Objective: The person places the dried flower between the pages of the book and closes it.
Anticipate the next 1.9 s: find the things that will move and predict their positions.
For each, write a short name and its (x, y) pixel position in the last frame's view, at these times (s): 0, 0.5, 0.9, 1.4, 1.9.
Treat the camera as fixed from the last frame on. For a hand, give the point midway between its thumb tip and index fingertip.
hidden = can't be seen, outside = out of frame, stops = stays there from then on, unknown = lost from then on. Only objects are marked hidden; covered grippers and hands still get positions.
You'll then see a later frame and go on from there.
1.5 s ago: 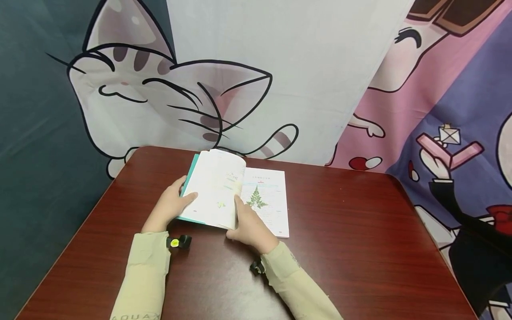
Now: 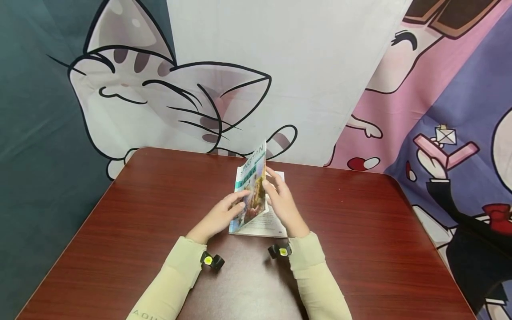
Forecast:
left hand: (247, 199) (258, 218) (257, 225) (259, 227) (259, 230)
right hand: (263, 174) (278, 190) (272, 203) stops

